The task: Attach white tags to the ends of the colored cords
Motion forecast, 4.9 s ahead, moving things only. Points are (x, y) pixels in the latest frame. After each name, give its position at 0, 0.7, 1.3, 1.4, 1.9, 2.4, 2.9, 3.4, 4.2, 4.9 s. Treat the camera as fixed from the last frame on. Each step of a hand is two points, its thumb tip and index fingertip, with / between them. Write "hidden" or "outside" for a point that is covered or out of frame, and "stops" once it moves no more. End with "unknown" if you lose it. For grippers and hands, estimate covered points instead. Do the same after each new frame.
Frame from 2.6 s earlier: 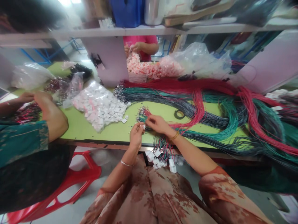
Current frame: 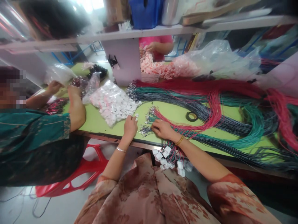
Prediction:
white plastic connector tag: (136, 118) (146, 124) (148, 125) (149, 125) stops
left hand: (137, 121)/(139, 119) (146, 124)/(145, 122) (151, 125)/(150, 124) (151, 125)/(150, 124) (151, 126)/(151, 124) (151, 125)/(150, 125) (151, 124)/(151, 124) (151, 124)/(151, 123) (149, 124)/(148, 124) (151, 124)/(148, 124)
right hand: (153, 129)/(153, 130) (154, 126)/(155, 127) (153, 126)/(156, 129) (152, 125)/(155, 129) (153, 128)/(155, 131) (153, 127)/(156, 130) (158, 120)/(159, 120) (157, 118)/(158, 119) (155, 124)/(157, 127) (154, 127)/(155, 129)

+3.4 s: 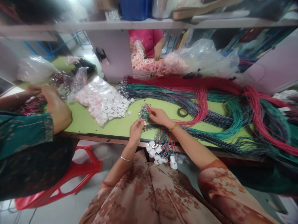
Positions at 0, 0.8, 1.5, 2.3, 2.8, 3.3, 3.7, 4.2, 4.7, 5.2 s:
right hand: (150, 115)/(151, 116) (148, 122)/(151, 124) (147, 125)/(148, 126) (155, 111)/(156, 112) (157, 109)/(157, 110) (143, 103)/(144, 105) (152, 112)/(153, 112) (159, 107)/(156, 112) (152, 121)/(152, 125) (151, 124)/(153, 128)

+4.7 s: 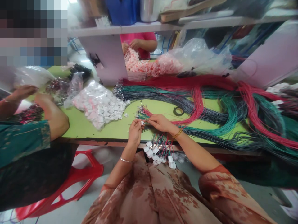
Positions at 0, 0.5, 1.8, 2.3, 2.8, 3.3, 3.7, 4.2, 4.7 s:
black tape roll: (178, 111) (178, 111) (178, 111) (174, 109) (150, 128) (151, 129) (149, 130) (151, 124) (146, 123)
left hand: (142, 122)/(140, 122) (144, 123)/(143, 123) (142, 123)/(141, 124) (143, 130)/(144, 127) (146, 125)/(147, 125) (148, 126)/(146, 128) (147, 128)/(146, 130) (148, 131)/(147, 132) (145, 129)/(143, 130)
right hand: (148, 122)/(149, 126) (147, 125)/(150, 129) (146, 124)/(147, 125) (173, 112)/(175, 113) (151, 134)/(155, 135) (150, 133)/(153, 134) (149, 133)/(149, 133) (149, 123)/(151, 121) (146, 125)/(150, 119)

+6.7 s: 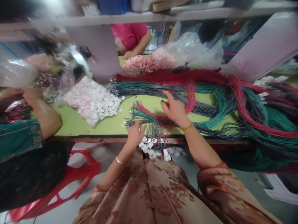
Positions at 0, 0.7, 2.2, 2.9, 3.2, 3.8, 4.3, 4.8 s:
left hand: (145, 126)/(143, 126) (155, 151)/(156, 145) (131, 119)/(132, 118) (135, 122)/(135, 123) (132, 121)/(131, 120) (133, 118)/(134, 119) (132, 118)/(133, 114) (133, 118)/(134, 115)
right hand: (163, 104)/(163, 98) (140, 123)/(140, 125) (137, 122)/(139, 122) (138, 123)/(139, 126) (143, 113)/(142, 113) (136, 113)/(137, 114) (141, 120)/(141, 121) (137, 121)/(140, 123)

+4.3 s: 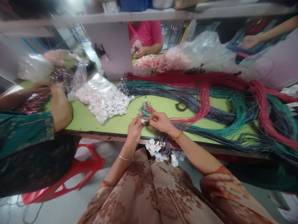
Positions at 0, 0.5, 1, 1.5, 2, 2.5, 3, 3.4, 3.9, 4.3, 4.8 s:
white plastic connector tag: (143, 121) (144, 122) (145, 120) (144, 121) (143, 122) (144, 122) (144, 122) (143, 121) (145, 122) (157, 138) hidden
left hand: (142, 118)/(143, 115) (143, 118)/(144, 116) (144, 118)/(144, 116) (145, 119)/(144, 119) (144, 119)/(144, 119) (144, 119)/(144, 119) (144, 119)/(143, 119) (143, 118)/(143, 118) (145, 119)/(145, 119) (160, 138)/(162, 136) (145, 129)/(146, 123)
right hand: (151, 122)/(150, 123) (147, 122)/(149, 124) (148, 121)/(149, 122) (148, 123)/(150, 125) (156, 109)/(156, 111) (158, 107)/(158, 108) (145, 108)/(147, 109) (148, 120)/(151, 123) (147, 122)/(150, 124) (150, 119)/(151, 121) (147, 125)/(147, 123)

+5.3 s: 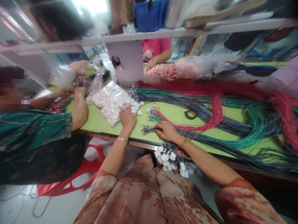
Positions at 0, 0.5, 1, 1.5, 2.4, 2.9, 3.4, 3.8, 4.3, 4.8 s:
white plastic connector tag: hidden hidden (134, 122) (130, 124) (145, 127) (147, 130) (145, 132) (146, 131) (149, 127) (152, 128)
left hand: (137, 114)/(131, 105) (131, 121)/(132, 116) (135, 124)/(135, 121) (134, 123)/(134, 120) (145, 128)/(144, 125) (149, 129)/(149, 128) (149, 134)/(149, 132) (148, 130)/(145, 129) (148, 126)/(147, 126) (153, 126)/(149, 126)
right hand: (156, 131)/(155, 129) (156, 130)/(155, 130) (156, 130)/(157, 129) (157, 126)/(158, 129) (151, 128)/(153, 131) (151, 131)/(152, 133) (155, 125)/(155, 126) (153, 122)/(152, 123) (157, 130)/(157, 130) (155, 130)/(157, 132)

